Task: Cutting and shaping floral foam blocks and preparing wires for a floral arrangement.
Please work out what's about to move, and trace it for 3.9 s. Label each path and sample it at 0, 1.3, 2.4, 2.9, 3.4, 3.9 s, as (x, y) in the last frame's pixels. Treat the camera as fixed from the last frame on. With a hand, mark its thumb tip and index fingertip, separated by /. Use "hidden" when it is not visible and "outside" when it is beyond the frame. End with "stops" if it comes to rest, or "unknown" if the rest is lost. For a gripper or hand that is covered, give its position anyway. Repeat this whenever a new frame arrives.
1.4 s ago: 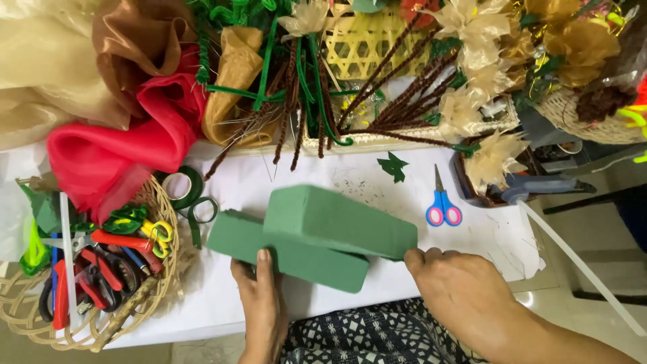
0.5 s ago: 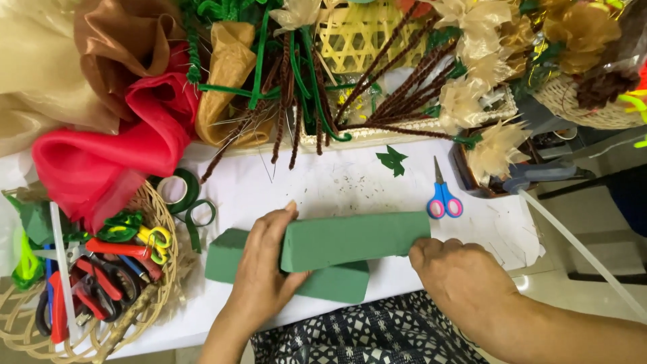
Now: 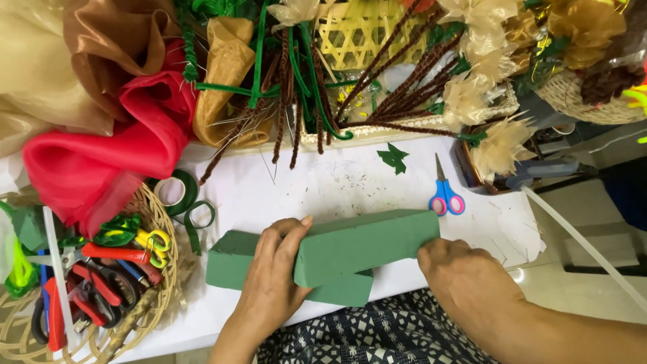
long pitted green foam block: (289, 271) (289, 271) (289, 271) (288, 291) (296, 289) (289, 295)
smooth green foam block: (366, 248) (359, 228) (333, 197) (333, 220) stops
small wooden-handled knife: hidden (484, 234) (419, 184) stops
left hand: (310, 280)/(306, 220) (327, 260)/(283, 200) (258, 224)/(213, 197) (256, 281)/(210, 268) (258, 271)/(231, 246) (242, 301)/(204, 273)
right hand: (458, 269)/(442, 256) (536, 273)/(490, 229) (391, 213)/(404, 164) (382, 238)/(396, 183) (396, 224)/(397, 187) (374, 240)/(378, 201)

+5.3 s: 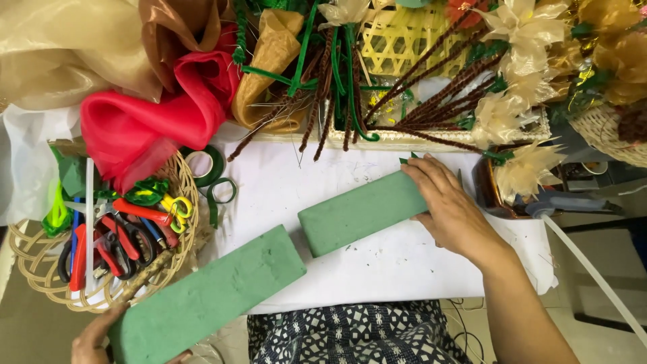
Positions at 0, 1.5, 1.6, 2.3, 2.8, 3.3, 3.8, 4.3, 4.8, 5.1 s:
long pitted green foam block: (207, 296) (240, 289) (240, 289) (244, 297) (273, 258) (275, 260) (284, 251) (303, 245) (314, 251) (308, 251)
smooth green foam block: (366, 210) (367, 209) (367, 208) (352, 159) (361, 115) (354, 111) (360, 105) (362, 101) stops
left hand: (104, 333)/(124, 306) (339, 266)/(307, 210) (336, 261)/(310, 210) (331, 235)/(279, 197) (349, 196)/(298, 154) (350, 200)/(302, 154) (331, 247)/(294, 182) (349, 230)/(299, 174) (347, 228)/(311, 174) (321, 200)/(300, 159)
right hand: (418, 217)/(405, 168) (411, 210)/(390, 164) (410, 211)/(391, 164) (386, 198)/(401, 151) (360, 191)/(375, 150) (353, 184)/(372, 151) (349, 186)/(372, 151) (355, 175)/(380, 141) (349, 178)/(376, 143) (349, 179)/(378, 142)

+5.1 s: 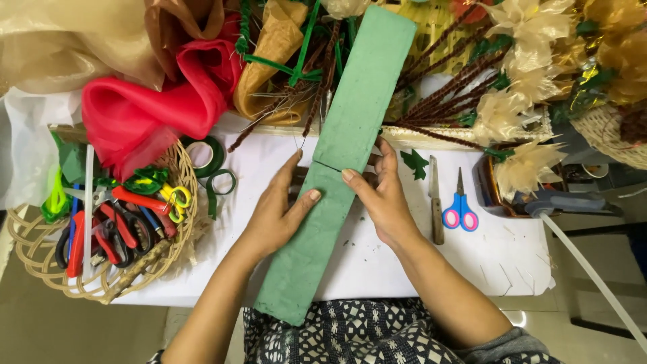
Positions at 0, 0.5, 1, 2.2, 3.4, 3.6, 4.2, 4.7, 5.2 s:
long pitted green foam block: (303, 243) (331, 240) (344, 233) (342, 236) (319, 250) (298, 246) (287, 240) (288, 227) (253, 209)
smooth green foam block: (365, 91) (356, 64) (357, 59) (357, 66) (411, 74) (406, 127) (400, 196) (395, 240) (369, 218)
left hand: (318, 192)/(298, 150) (316, 159)/(313, 142) (329, 149)/(324, 134) (335, 152)/(333, 144) (314, 168)/(317, 165) (304, 161)/(306, 160) (308, 196)/(275, 154) (316, 231)/(269, 175) (397, 274)/(363, 203)
right hand: (347, 172)/(377, 136) (354, 159)/(377, 111) (355, 153)/(382, 106) (359, 140)/(390, 112) (402, 173)/(428, 129) (406, 220)/(429, 170) (417, 276)/(434, 221) (437, 303)/(433, 257) (382, 285)/(383, 252)

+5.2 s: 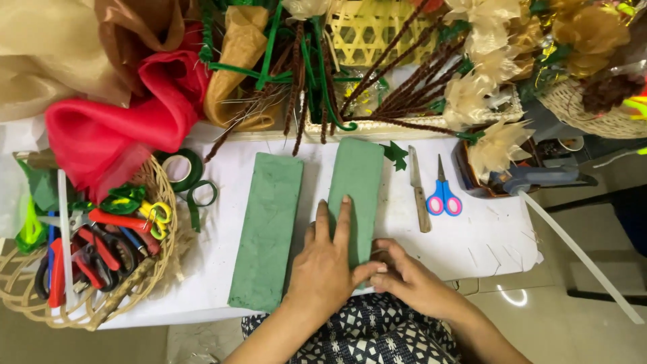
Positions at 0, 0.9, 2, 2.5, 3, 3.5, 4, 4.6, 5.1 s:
smooth green foam block: (354, 212) (357, 222) (338, 188) stops
small wooden-handled knife: (419, 189) (434, 197) (364, 204) (361, 204) (358, 205) (357, 203) (356, 203) (361, 207) (360, 208)
left hand: (386, 265)/(346, 198) (342, 243)/(329, 206) (344, 231)/(313, 174) (327, 207)/(314, 172) (338, 226)/(319, 174) (335, 226)/(320, 176) (336, 226)/(320, 180) stops
right hand: (373, 278)/(373, 244) (437, 212)/(449, 204) (369, 220)/(372, 212) (363, 215)/(369, 210) (361, 218)/(369, 218) (362, 216)/(369, 219) (360, 215)/(366, 220) (364, 222)/(378, 225) (362, 221)/(375, 225)

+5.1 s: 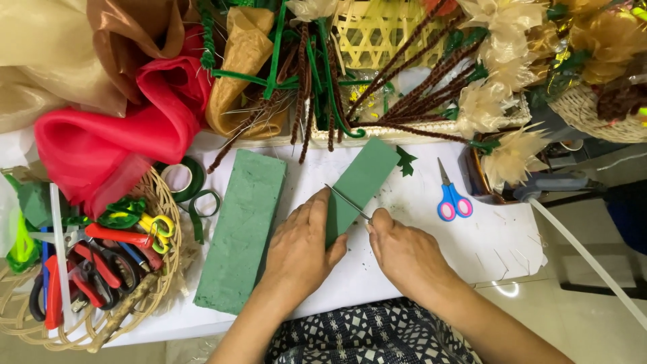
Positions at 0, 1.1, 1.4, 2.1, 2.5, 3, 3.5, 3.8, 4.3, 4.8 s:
smooth green foam block: (345, 199) (345, 200) (345, 201) (346, 201) (347, 201) (347, 203) (347, 198) (366, 173) stops
short green foam piece: hidden hidden hidden hidden hidden hidden hidden (322, 236) (318, 256) (328, 263)
small wooden-handled knife: (368, 218) (367, 218) (366, 218) (365, 219) (361, 221) (360, 224) (357, 224) (379, 236) (429, 203) (429, 200)
left hand: (345, 237)/(326, 191) (342, 236)/(323, 192) (343, 238)/(324, 193) (345, 237)/(324, 194) (346, 238)/(323, 193) (344, 239)/(323, 195) (345, 238)/(322, 191) (343, 238)/(319, 192) (315, 264)/(290, 217) (343, 286)/(334, 240)
right hand: (369, 231)/(381, 233) (369, 233)/(379, 236) (370, 232)/(380, 235) (365, 234)/(376, 233) (365, 231)/(375, 231) (369, 233)/(375, 232) (374, 235)/(369, 226) (388, 257)/(390, 253) (429, 228)/(445, 209) (391, 195)/(344, 169)

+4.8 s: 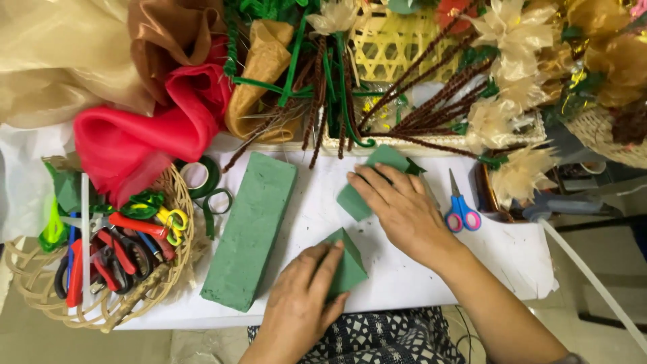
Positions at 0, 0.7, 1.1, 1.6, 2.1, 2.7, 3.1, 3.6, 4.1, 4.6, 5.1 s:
long pitted green foam block: (249, 231) (249, 231) (251, 228) (276, 272) (279, 268) (266, 283) (257, 288) (264, 280) (273, 273) (274, 272) (273, 280)
smooth green foam block: (373, 182) (405, 200) (405, 200) (381, 202) (338, 195) (301, 192) (283, 203) (286, 195) (290, 187) stops
short green foam piece: (332, 268) (354, 278) stops
left hand: (345, 291)/(339, 245) (372, 315)/(377, 275) (286, 256)/(221, 213) (285, 308)/(262, 251) (288, 304)/(265, 251) (276, 321)/(240, 277) (272, 325)/(233, 282) (278, 320)/(239, 273) (287, 312)/(247, 269) (298, 314)/(249, 267) (289, 318)/(247, 277)
right hand: (398, 205)/(353, 177) (415, 213)/(434, 182) (417, 211)/(437, 177) (367, 202)/(401, 162) (331, 230)/(349, 152) (326, 205)/(314, 170) (319, 190)/(310, 183) (315, 186)/(305, 172) (319, 176)/(314, 166) (311, 201)/(316, 165) (307, 211)/(311, 171)

